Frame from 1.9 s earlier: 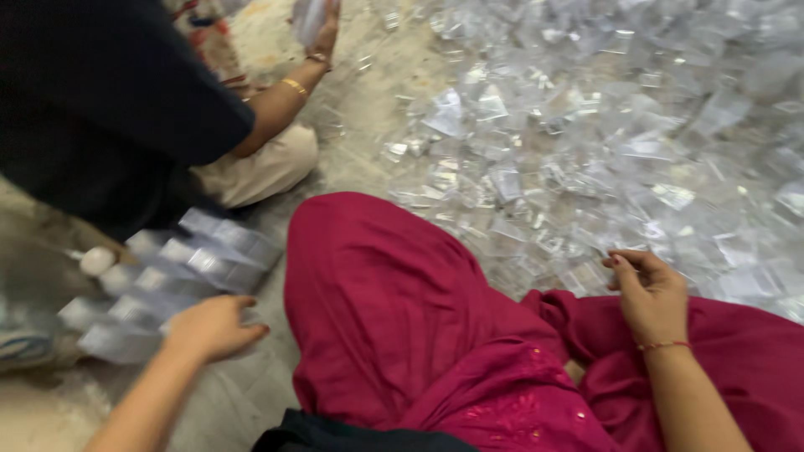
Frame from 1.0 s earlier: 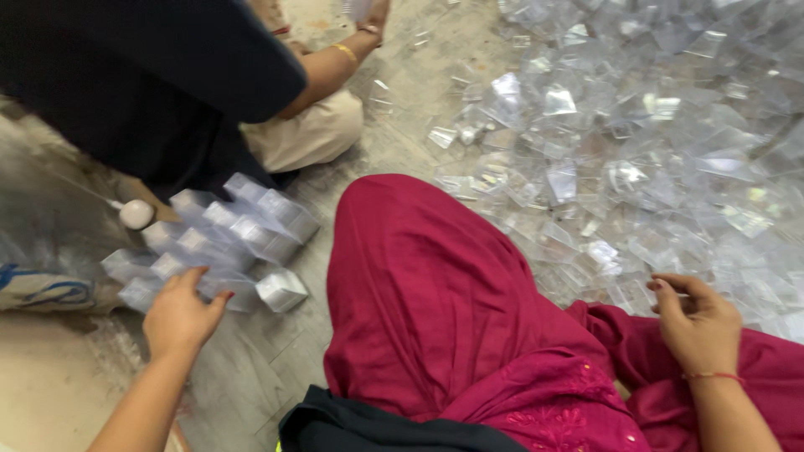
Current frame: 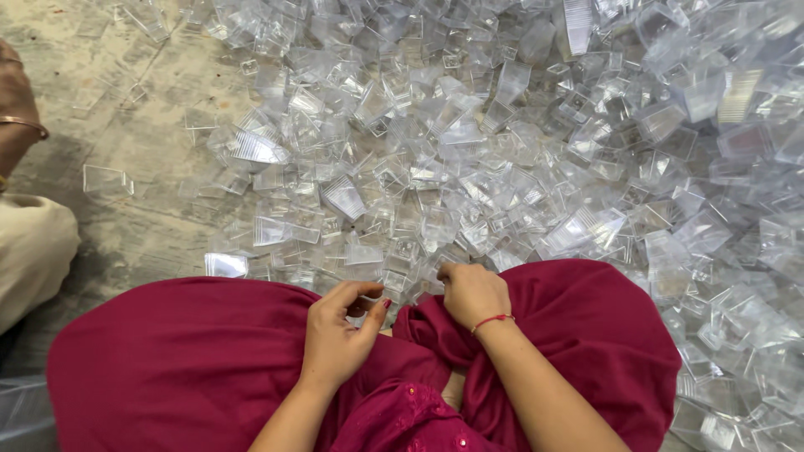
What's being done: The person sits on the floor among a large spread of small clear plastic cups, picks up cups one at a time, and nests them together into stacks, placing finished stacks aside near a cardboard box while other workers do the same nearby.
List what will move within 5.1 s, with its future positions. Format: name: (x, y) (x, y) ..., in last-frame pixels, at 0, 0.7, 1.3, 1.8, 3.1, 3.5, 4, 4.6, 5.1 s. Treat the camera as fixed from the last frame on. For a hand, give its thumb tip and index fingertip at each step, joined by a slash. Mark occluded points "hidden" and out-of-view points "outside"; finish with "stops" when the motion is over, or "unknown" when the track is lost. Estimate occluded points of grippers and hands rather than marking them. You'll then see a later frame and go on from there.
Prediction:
small stack of clear plastic cups: hidden (420, 288) (388, 310) (377, 310) (383, 308) (341, 298) (9, 373) outside outside
left hand: (383, 302)/(379, 288) (407, 316)/(394, 272) (401, 329)/(387, 271) (391, 325)/(376, 261) (383, 292)/(386, 269) (315, 257)/(363, 258) outside outside outside
right hand: (448, 283)/(440, 276) (453, 290)/(435, 286) (429, 314)/(423, 305) (434, 305)/(405, 296) (452, 290)/(402, 287) (472, 258)/(433, 259) (458, 250)/(430, 253) (454, 258)/(437, 260) (448, 267)/(432, 267)

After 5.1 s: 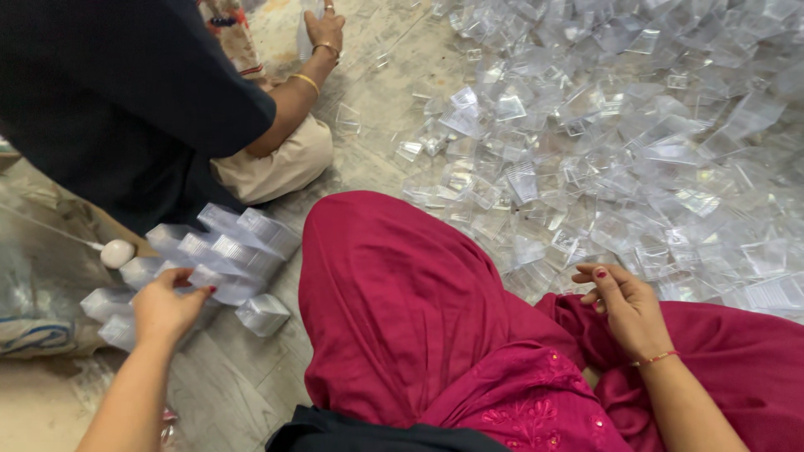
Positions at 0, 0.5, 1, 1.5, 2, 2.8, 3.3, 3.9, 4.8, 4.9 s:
right hand: (598, 273)/(578, 268) (644, 264)/(646, 260) (569, 300)/(568, 274) (610, 265)/(607, 251) (555, 300)/(548, 280) (620, 257)/(621, 249) (622, 265)/(602, 265) (640, 270)/(619, 266) (607, 268)/(588, 268) (600, 270)/(579, 271)

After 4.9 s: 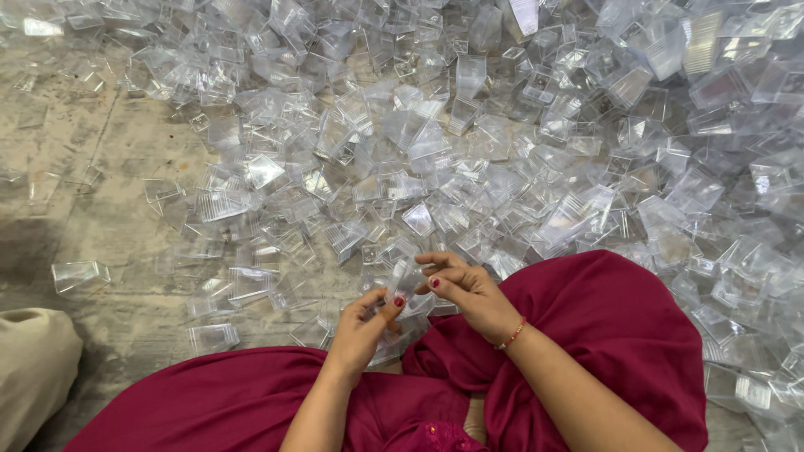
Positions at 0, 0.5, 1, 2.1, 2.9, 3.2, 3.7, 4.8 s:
small stack of clear plastic cups: (387, 319) (378, 322) (371, 325) (422, 345) (469, 430) (486, 420) outside outside
clear square plastic cup: hidden hidden hidden (553, 320) (516, 450) outside outside outside
left hand: (395, 302)/(402, 300) (376, 293)/(391, 296) (359, 286)/(384, 295) (413, 326)/(449, 301) (475, 424)/(499, 381) (491, 409)/(511, 386) outside/(591, 425) (542, 451)/(563, 401)
right hand: (438, 282)/(424, 291) (477, 249)/(471, 258) (449, 262)/(442, 257) (532, 343)/(561, 283) outside/(521, 436) outside/(555, 373) outside outside

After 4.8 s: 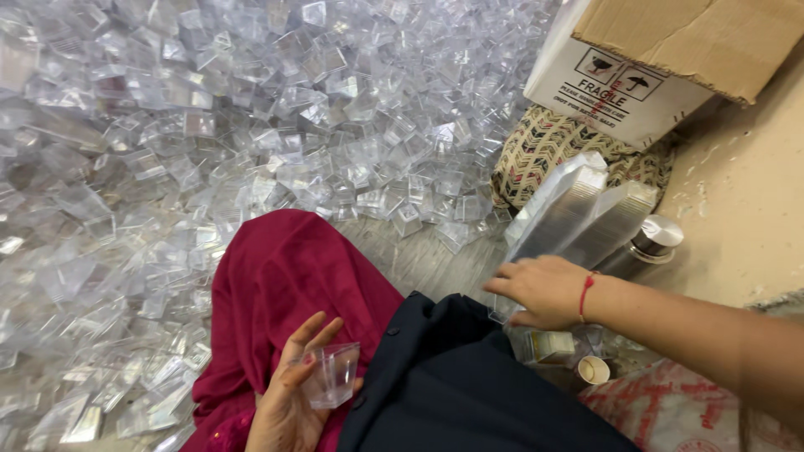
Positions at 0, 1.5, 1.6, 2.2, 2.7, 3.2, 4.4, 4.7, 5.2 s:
small stack of clear plastic cups: (329, 374) (132, 423) (135, 418) (156, 396) (144, 397) (144, 396) (151, 392) (154, 397) (170, 399)
left hand: (310, 356)/(319, 317) (117, 425)/(99, 407) (136, 409)/(110, 396) (172, 382)/(142, 362) (169, 383)/(131, 363) (176, 385)/(125, 360) (135, 384)/(132, 370) (139, 387)/(128, 381) (146, 387)/(147, 380)
right hand: (518, 326)/(488, 289) (175, 361)/(164, 334) (172, 345)/(173, 336) (184, 373)/(183, 373) (167, 358)/(158, 357) (169, 367)/(153, 366) (115, 358)/(121, 364) (149, 354)/(154, 355) (143, 305)/(139, 281)

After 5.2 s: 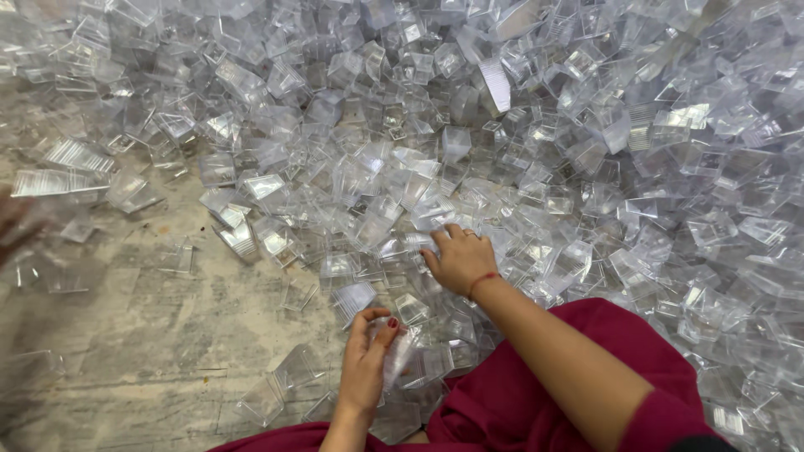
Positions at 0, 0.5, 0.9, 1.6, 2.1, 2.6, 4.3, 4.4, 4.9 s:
small stack of clear plastic cups: (394, 353) (419, 359) (395, 355) (418, 365) (401, 353) (401, 360) hidden hidden hidden
left hand: (392, 328)/(388, 317) (421, 345)/(414, 310) (396, 331)/(398, 319) (416, 343)/(420, 326) (416, 348)/(393, 304) (393, 340)/(405, 310) outside outside outside
right hand: (426, 256)/(435, 233) (450, 332)/(436, 354) (434, 308)/(437, 295) (445, 329)/(437, 325) (485, 276)/(480, 269) (473, 347)/(458, 327) (437, 389)/(426, 373) (435, 394)/(424, 377) (433, 399)/(426, 387)

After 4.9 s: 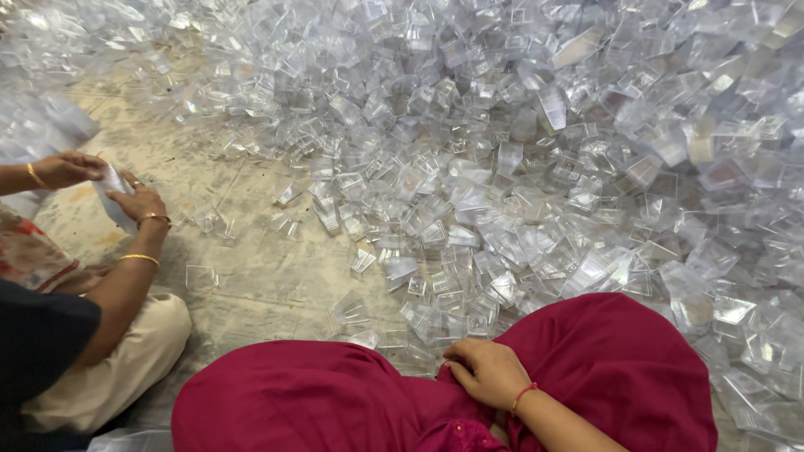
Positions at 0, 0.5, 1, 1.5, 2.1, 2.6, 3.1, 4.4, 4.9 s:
small stack of clear plastic cups: hidden hidden hidden hidden hidden (453, 360) (435, 338) (439, 347) (408, 344)
left hand: (197, 429)/(193, 419) (434, 310)/(416, 269) (423, 309)/(390, 275) (420, 310)/(384, 274) (439, 327)/(408, 277) (460, 374)/(449, 331) (449, 350)/(431, 304) (451, 354)/(439, 311) (393, 324)/(403, 312)
right hand: (452, 366)/(449, 357) (488, 319)/(479, 301) (530, 240)/(553, 227) (468, 299)/(475, 259) (460, 340)/(450, 331) (468, 343)/(468, 338) (462, 347)/(449, 339) (472, 359)/(455, 351) (463, 327)/(463, 303)

